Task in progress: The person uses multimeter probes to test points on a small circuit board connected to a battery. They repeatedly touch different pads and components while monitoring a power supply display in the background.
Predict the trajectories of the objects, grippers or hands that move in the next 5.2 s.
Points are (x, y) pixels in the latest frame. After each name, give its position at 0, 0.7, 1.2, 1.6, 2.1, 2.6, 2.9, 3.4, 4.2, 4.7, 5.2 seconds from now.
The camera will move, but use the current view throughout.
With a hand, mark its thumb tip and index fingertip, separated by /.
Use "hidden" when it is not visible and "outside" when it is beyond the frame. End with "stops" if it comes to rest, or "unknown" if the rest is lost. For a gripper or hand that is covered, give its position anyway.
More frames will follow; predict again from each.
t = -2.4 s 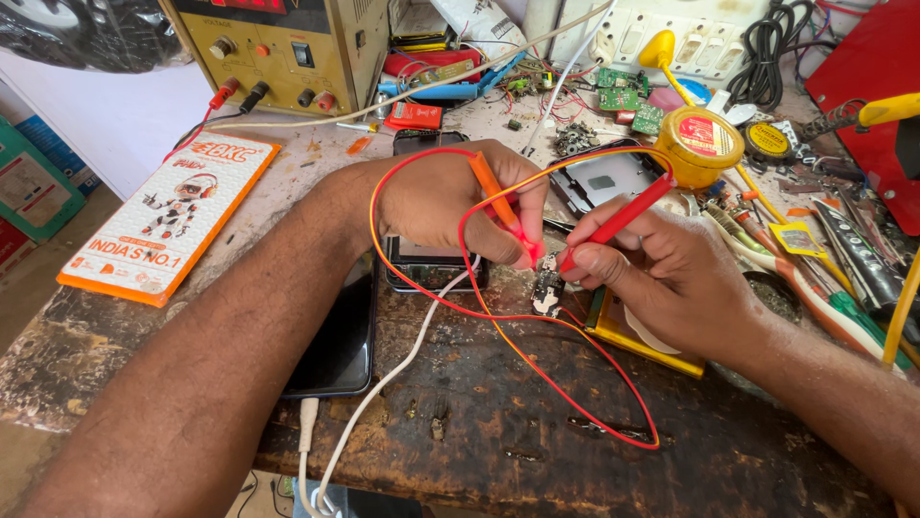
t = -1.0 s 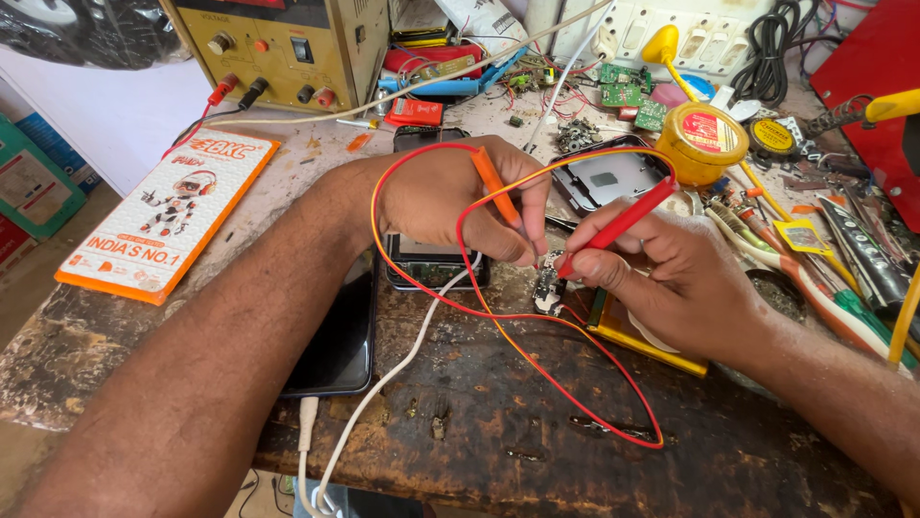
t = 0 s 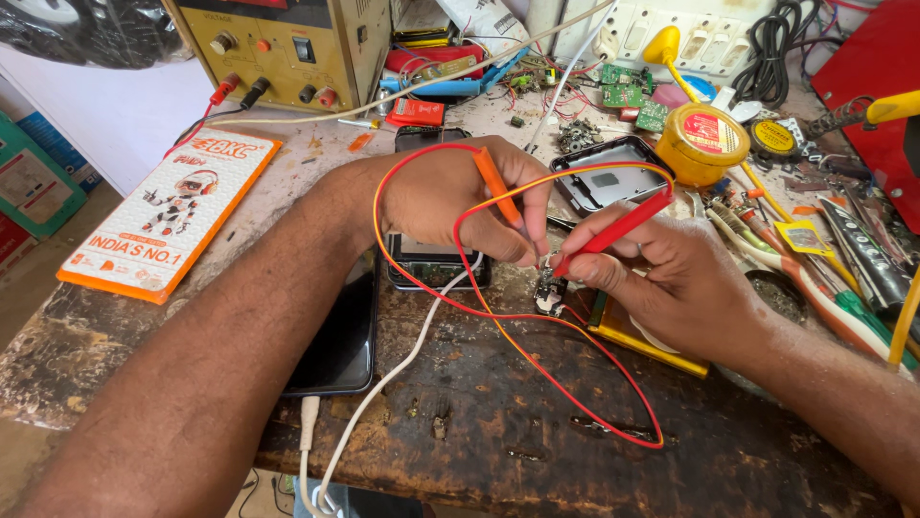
right hand: (578, 274)/(569, 253) (576, 273)/(566, 254) (575, 271)/(565, 252) (580, 270)/(573, 248) (578, 273)/(570, 253) (585, 263)/(575, 247) (589, 258)/(578, 242) (576, 277)/(569, 268) (574, 283)/(568, 271) (571, 277)/(567, 269) (576, 274)/(566, 266)

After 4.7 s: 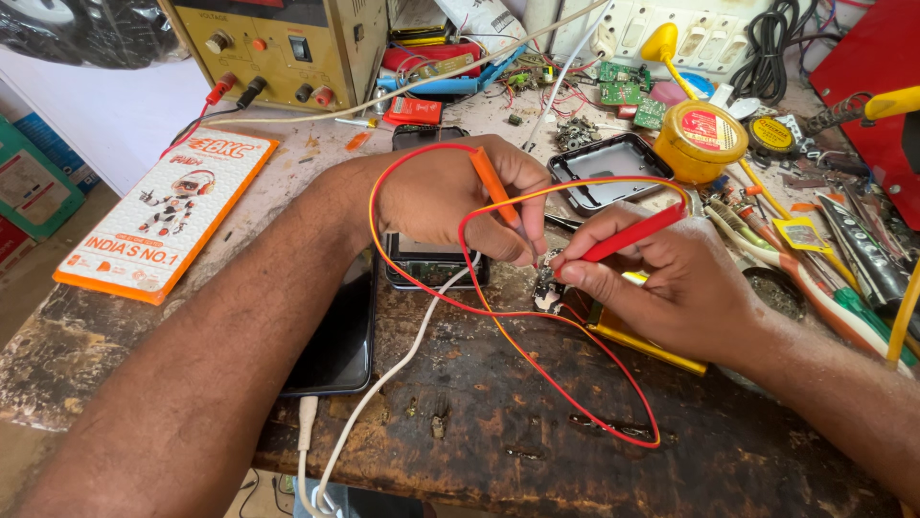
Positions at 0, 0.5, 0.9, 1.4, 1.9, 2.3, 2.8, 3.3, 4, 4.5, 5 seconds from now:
orange test probe with indicator light: (494, 189) (495, 186) (495, 187) (495, 185) (495, 187) (495, 186) (494, 170) (637, 240) (822, 136) outside (855, 197)
red test probe: (624, 239) (625, 233) (624, 233) (625, 232) (624, 229) (628, 224) (738, 203) (748, 241) outside (198, 74) (384, 139)
left hand: (525, 267)/(526, 250) (525, 264)/(527, 245) (524, 265)/(526, 244) (526, 262)/(528, 244) (524, 262)/(526, 243) (522, 260)/(525, 242) (532, 247)/(529, 225) (653, 253)/(633, 164) outside unknown
right hand: (572, 273)/(568, 265) (576, 270)/(566, 262) (576, 272)/(566, 264) (575, 270)/(569, 262) (575, 271)/(569, 262) (579, 265)/(574, 261) (668, 197)/(674, 175) (684, 213)/(686, 182) (813, 88)/(864, 28) outside/(904, 42) (828, 180)/(708, 208)

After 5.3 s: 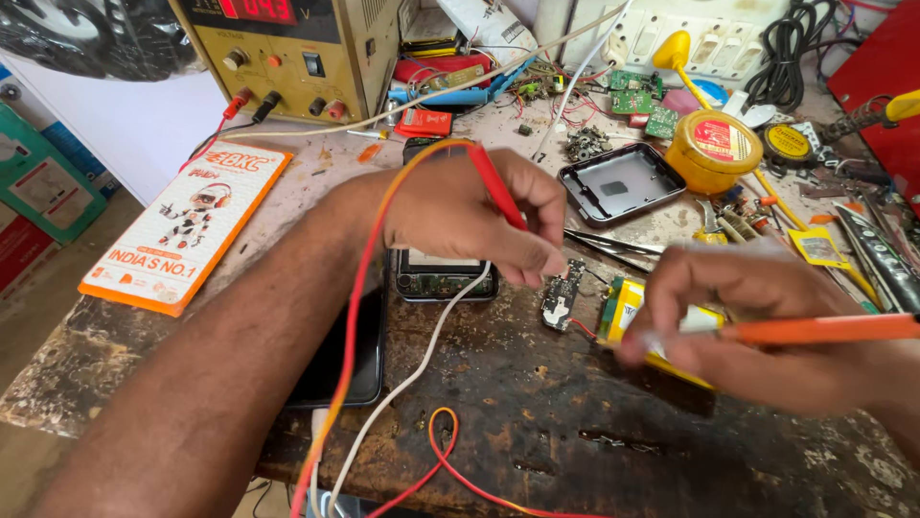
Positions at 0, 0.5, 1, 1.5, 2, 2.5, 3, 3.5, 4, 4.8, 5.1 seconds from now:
orange test probe with indicator light: (805, 331) (710, 328) (706, 332) (701, 340) (701, 337) (700, 338) (700, 339) (696, 340) (695, 340) (693, 341) (679, 334)
red test probe: (500, 194) (510, 226) (504, 231) (510, 226) (512, 225) (509, 232) (508, 231) (504, 229) (508, 234) stops
left hand: (556, 269)/(544, 263) (536, 290)/(540, 268) (526, 285)/(530, 265) (537, 281)/(534, 260) (541, 283)/(529, 261) (530, 287)/(531, 265) (531, 290)/(529, 265) (528, 286)/(528, 263) (530, 291)/(531, 267) stops
right hand: (659, 358)/(658, 353) (620, 322)/(623, 301) (619, 325)/(625, 305) (613, 330)/(621, 306) (612, 329)/(621, 310) (612, 329)/(622, 306) (612, 330)/(622, 310) (610, 331)/(620, 310) (612, 332)/(621, 313) (611, 331)/(619, 311) (602, 325)/(610, 299)

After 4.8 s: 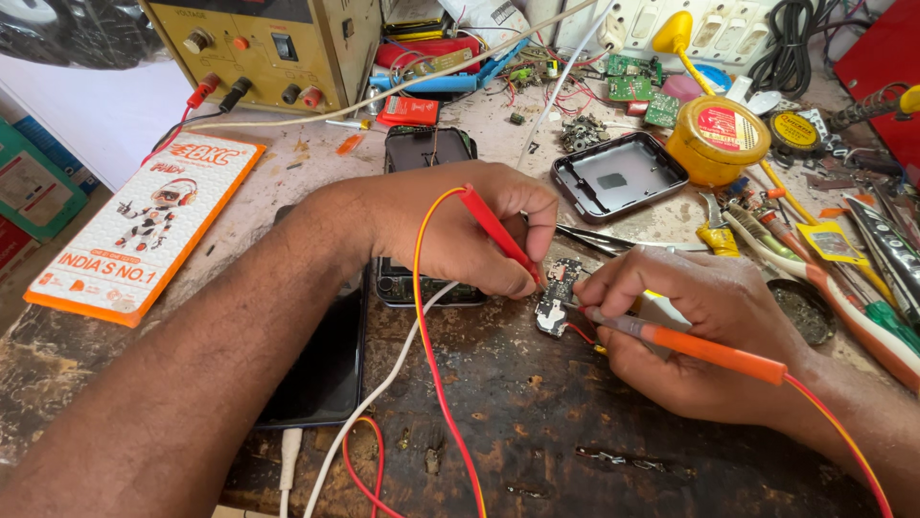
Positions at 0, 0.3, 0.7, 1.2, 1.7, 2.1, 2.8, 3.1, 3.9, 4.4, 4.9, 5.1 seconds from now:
orange test probe with indicator light: (696, 348) (681, 341) (668, 338) (668, 335) (673, 335) (678, 333) (684, 334) (674, 329) stops
right hand: (608, 336)/(616, 315) (598, 330)/(607, 303) (595, 326)/(592, 301) (592, 325)/(596, 299) (595, 327)/(598, 302) (595, 323)/(608, 297) (604, 325)/(614, 297) (592, 326)/(607, 297) (591, 324)/(598, 297) stops

